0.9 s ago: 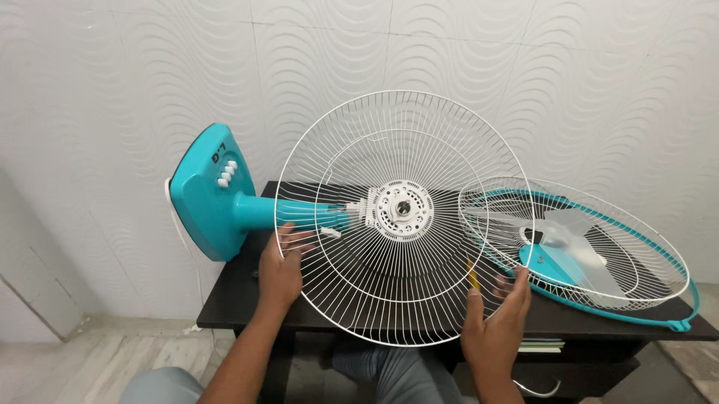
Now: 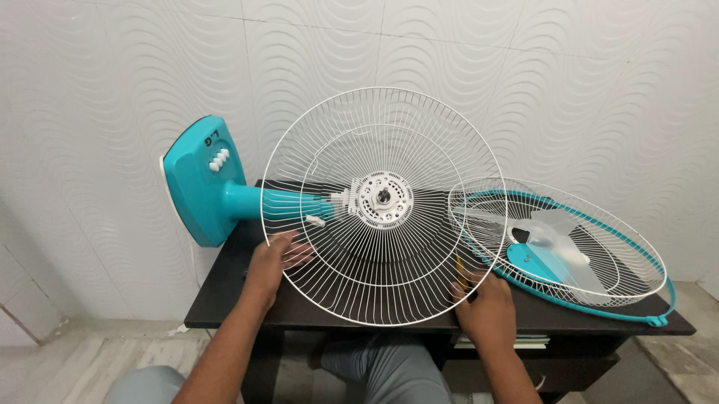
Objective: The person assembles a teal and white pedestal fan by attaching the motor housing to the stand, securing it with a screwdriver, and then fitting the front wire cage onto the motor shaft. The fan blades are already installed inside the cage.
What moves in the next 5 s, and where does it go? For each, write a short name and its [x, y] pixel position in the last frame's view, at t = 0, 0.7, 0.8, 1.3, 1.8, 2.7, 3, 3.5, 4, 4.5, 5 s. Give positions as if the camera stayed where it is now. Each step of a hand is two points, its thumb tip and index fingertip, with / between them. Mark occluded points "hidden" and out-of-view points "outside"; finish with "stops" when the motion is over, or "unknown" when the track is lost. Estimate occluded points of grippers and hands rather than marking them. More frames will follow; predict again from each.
translucent three-blade fan propeller: [544, 237] [544, 237] [544, 237] [544, 237] [539, 234] [612, 133] [465, 158] [414, 159] [389, 181] [384, 189] [388, 184]
right hand: [454, 287]/[464, 274] [457, 290]/[475, 275] [460, 293]/[479, 280] [559, 250]/[582, 240] [542, 280]/[567, 248] [543, 220]/[596, 192] [468, 235]/[466, 221] [424, 252]/[442, 214] [392, 256]/[413, 217] [391, 263]/[409, 223] [393, 257]/[414, 219]

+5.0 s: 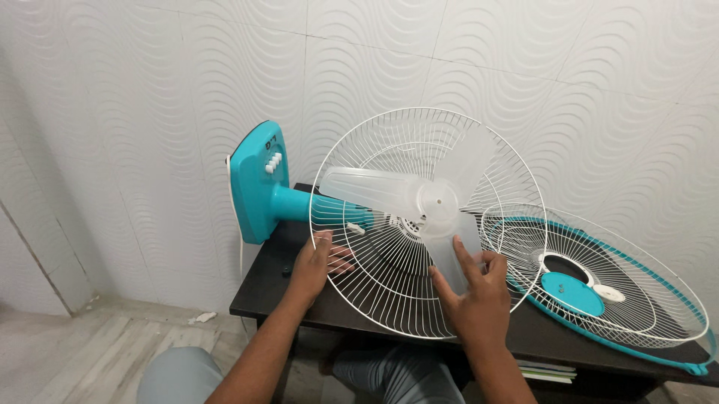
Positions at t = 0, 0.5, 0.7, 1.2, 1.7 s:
right hand: [431, 273]/[456, 238] [432, 275]/[453, 239] [428, 276]/[450, 236] [428, 263]/[456, 220] [423, 237]/[435, 198]

